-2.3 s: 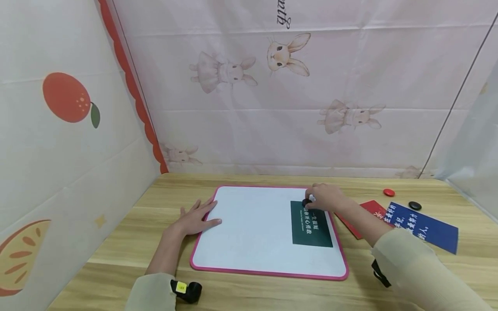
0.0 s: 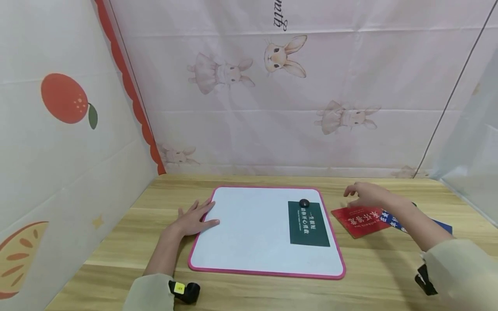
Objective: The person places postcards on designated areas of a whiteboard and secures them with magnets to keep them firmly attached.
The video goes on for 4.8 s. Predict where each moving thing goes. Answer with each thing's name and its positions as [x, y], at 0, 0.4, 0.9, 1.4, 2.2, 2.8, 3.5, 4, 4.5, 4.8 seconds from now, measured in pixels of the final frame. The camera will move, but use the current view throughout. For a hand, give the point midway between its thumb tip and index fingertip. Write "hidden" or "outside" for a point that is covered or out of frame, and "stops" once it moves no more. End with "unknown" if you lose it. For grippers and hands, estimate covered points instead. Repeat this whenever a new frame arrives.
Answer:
red postcard: [361, 219] [361, 218] [360, 218] [361, 217] [362, 208] [355, 198] [352, 199] stops
right hand: [341, 203] [351, 217] [349, 217] [348, 213] [346, 196] [350, 185] [357, 189] [358, 192] stops

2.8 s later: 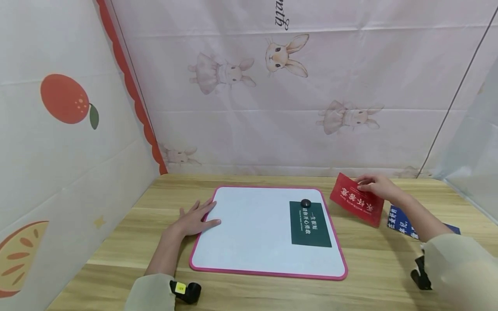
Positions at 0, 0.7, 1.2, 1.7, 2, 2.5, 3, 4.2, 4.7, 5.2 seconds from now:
red postcard: [357, 200] [354, 200] [352, 201] [351, 201] [351, 200] [347, 200] [342, 201] [325, 203] [320, 205] [313, 206]
right hand: [352, 185] [359, 189] [360, 192] [359, 194] [358, 193] [354, 193] [349, 193] [332, 193] [326, 193] [319, 195]

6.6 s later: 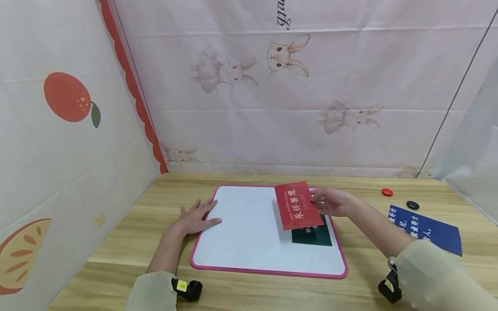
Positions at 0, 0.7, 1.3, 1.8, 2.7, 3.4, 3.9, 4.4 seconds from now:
red postcard: [298, 206] [292, 206] [287, 207] [281, 207] [273, 212] [273, 215] [269, 216] [268, 216]
right hand: [306, 194] [301, 193] [297, 195] [292, 196] [283, 200] [281, 202] [279, 204] [278, 206]

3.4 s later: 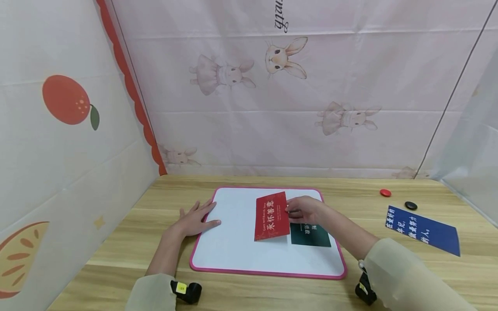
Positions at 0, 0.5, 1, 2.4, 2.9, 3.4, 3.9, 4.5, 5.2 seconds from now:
right hand: [280, 204] [278, 205] [277, 207] stops

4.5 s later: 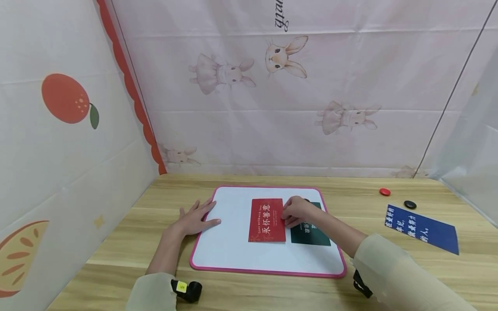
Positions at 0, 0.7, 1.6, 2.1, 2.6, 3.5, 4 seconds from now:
right hand: [278, 212] [277, 210] [292, 198] [314, 195] [333, 196] [364, 199] [378, 201]

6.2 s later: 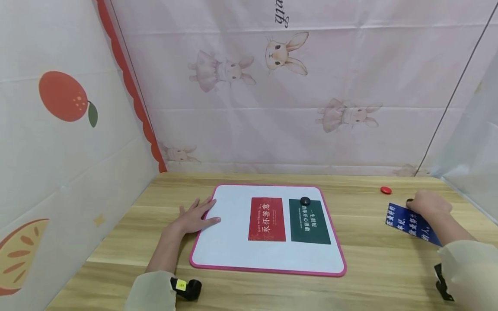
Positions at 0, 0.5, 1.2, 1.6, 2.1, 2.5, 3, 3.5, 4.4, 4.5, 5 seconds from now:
black round magnet: hidden hidden [392, 193] [384, 192] [374, 191] [368, 192] [360, 192] [352, 192] [343, 190] [342, 190] [335, 189]

